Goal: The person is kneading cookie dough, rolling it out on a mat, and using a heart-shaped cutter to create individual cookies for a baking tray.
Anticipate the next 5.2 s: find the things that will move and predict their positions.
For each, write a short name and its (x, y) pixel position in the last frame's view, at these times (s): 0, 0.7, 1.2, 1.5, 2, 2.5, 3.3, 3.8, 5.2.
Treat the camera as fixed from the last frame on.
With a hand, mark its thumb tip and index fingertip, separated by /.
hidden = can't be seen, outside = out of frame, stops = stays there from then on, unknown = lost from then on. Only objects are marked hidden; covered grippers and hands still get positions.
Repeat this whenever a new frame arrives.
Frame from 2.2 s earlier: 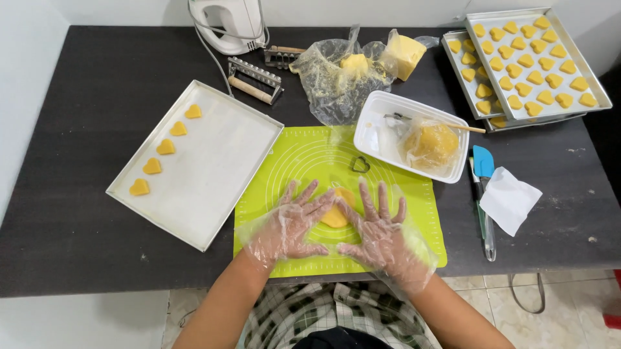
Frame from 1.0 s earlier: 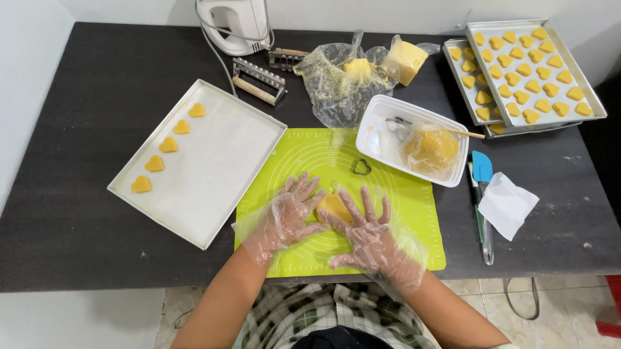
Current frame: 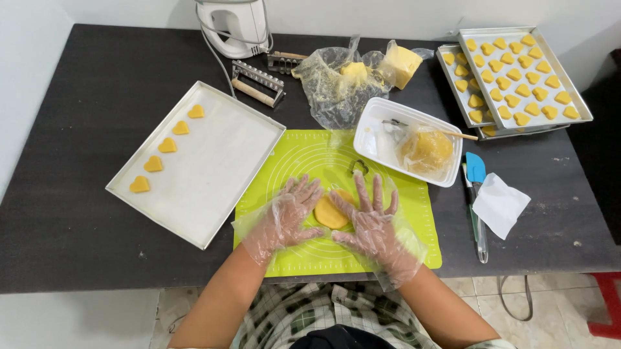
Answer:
left hand: (327, 233)/(322, 192) (326, 245)/(336, 200) (328, 245)/(336, 200) (324, 241)/(332, 197) (325, 229)/(324, 193) (327, 226)/(324, 193) (326, 228)/(324, 192) (321, 227)/(323, 195) (326, 251)/(321, 185)
right hand: (327, 237)/(330, 194) (329, 242)/(340, 191) (334, 261)/(335, 209) (334, 262)/(332, 214) (336, 251)/(338, 203) (331, 237)/(335, 192) (341, 227)/(360, 176) (331, 238)/(341, 189) (316, 274)/(314, 207)

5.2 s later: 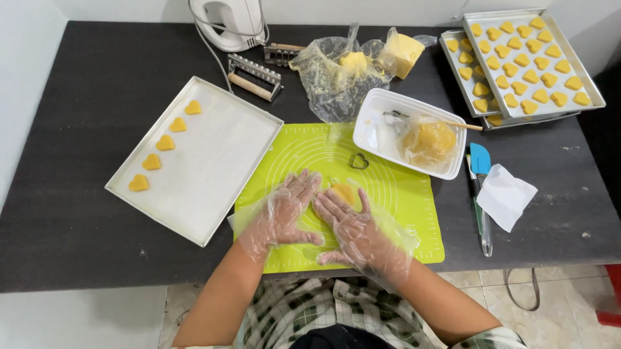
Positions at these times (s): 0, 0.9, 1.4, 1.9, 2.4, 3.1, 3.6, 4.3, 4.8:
left hand: (326, 248)/(320, 181) (328, 249)/(322, 182) (328, 249)/(327, 185) (332, 247)/(338, 193) (335, 245)/(340, 193) (324, 223)/(324, 189) (324, 222)/(321, 191) (323, 221)/(317, 192) (319, 230)/(313, 184)
right hand: (317, 271)/(314, 203) (328, 232)/(319, 193) (341, 218)/(343, 170) (343, 230)/(341, 181) (342, 253)/(340, 197) (342, 270)/(334, 212) (335, 241)/(334, 189) (319, 247)/(320, 194) (317, 258)/(312, 200)

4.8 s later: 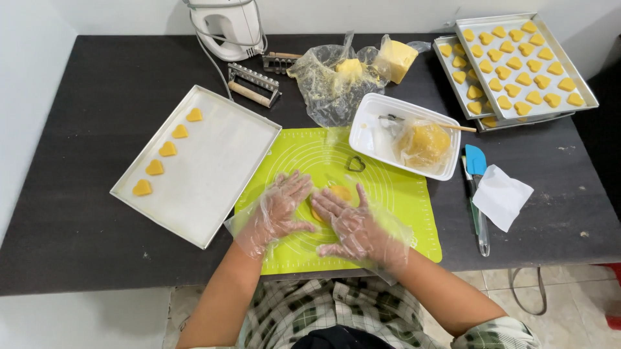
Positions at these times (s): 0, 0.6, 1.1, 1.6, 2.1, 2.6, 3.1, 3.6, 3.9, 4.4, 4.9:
metal heart-shaped cookie cutter: (355, 164) (362, 170) (368, 176) (366, 178) (366, 175) (366, 176) (365, 176) (367, 175) (338, 190) stops
left hand: (317, 232)/(311, 186) (328, 241)/(334, 192) (336, 244)/(342, 196) (339, 243)/(349, 198) (340, 236)/(346, 192) (340, 231)/(343, 188) (340, 230)/(341, 185) (339, 230)/(337, 182) (332, 224)/(323, 172) (329, 222)/(332, 190) (323, 233)/(338, 201)
right hand: (314, 258)/(310, 202) (361, 180)/(349, 166) (362, 185)/(367, 183) (362, 186)/(368, 184) (362, 185)/(368, 183) (363, 185)/(368, 184) (363, 186)/(368, 185) (364, 182)/(366, 181) (347, 194)/(346, 196) (351, 190)/(348, 183) (352, 199)/(341, 199)

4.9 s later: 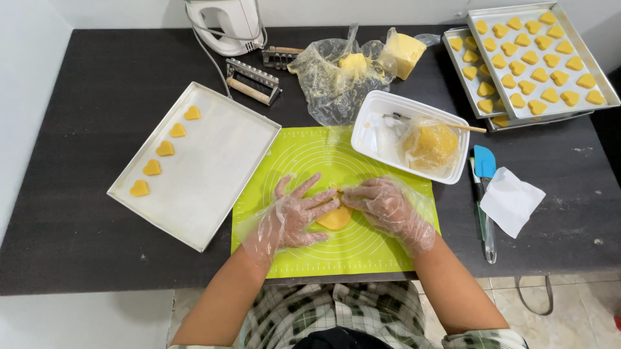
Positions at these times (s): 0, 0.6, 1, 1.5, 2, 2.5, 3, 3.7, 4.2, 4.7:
left hand: (323, 236)/(339, 203) (326, 243)/(341, 208) (328, 242)/(341, 208) (328, 220)/(330, 195) (324, 217)/(333, 202) (323, 218)/(331, 204) (323, 217)/(332, 207) (328, 221)/(337, 200) (324, 213)/(329, 194) (324, 215)/(324, 192)
right hand: (354, 203)/(342, 202) (353, 207)/(343, 205) (351, 207)/(343, 206) (339, 211)/(341, 206) (338, 208)/(346, 210) (339, 207)/(348, 207) (340, 206)/(349, 205) (347, 193)/(348, 191) (332, 212)/(336, 188) (358, 181)/(360, 177)

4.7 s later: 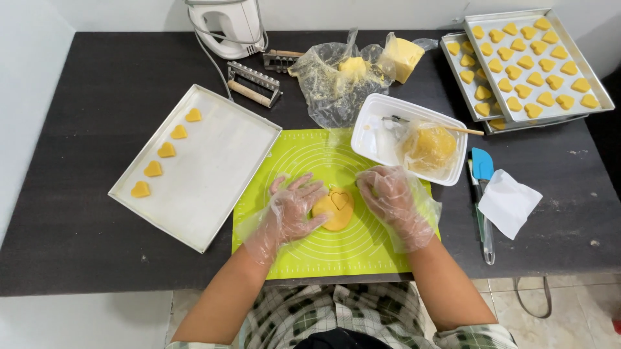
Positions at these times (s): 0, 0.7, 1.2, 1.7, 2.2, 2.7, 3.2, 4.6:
heart-shaped dough cookie: (340, 200) (340, 200) (340, 200) (340, 200) (340, 200) (338, 201) (343, 202) (361, 184)
left hand: (325, 216)/(324, 193) (330, 220)/(328, 191) (327, 219)/(327, 196) (332, 221)/(325, 196) (335, 225)/(330, 195) (332, 222)/(325, 199) (331, 221)/(326, 199) (281, 185)/(273, 170)
right hand: (359, 182)/(360, 178) (342, 193)/(339, 189) (347, 184)/(351, 186) (358, 189)/(350, 189) (352, 213)/(352, 207) (338, 203)/(339, 201) (343, 205)/(341, 197) (352, 190)/(354, 171)

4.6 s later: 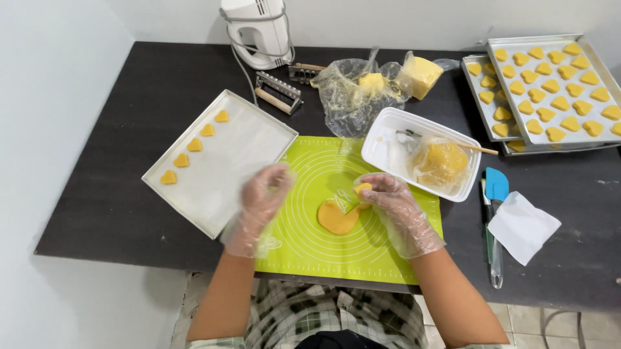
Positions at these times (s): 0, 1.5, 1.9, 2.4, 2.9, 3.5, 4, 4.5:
heart-shaped dough cookie: (363, 189) (361, 150) (359, 148) (360, 152) (361, 147) hidden hidden hidden
metal baking tray with one row of heart cookies: (219, 161) (299, 195) stops
left hand: (290, 185)/(284, 171) (225, 197)/(216, 178) (236, 200)/(226, 181) stops
right hand: (353, 193)/(358, 176) (363, 154)/(358, 135) (359, 152)/(357, 140) (358, 153)/(358, 144) (363, 123)/(367, 120) (339, 165)/(342, 145) (337, 164)/(342, 143) (342, 163)/(348, 148)

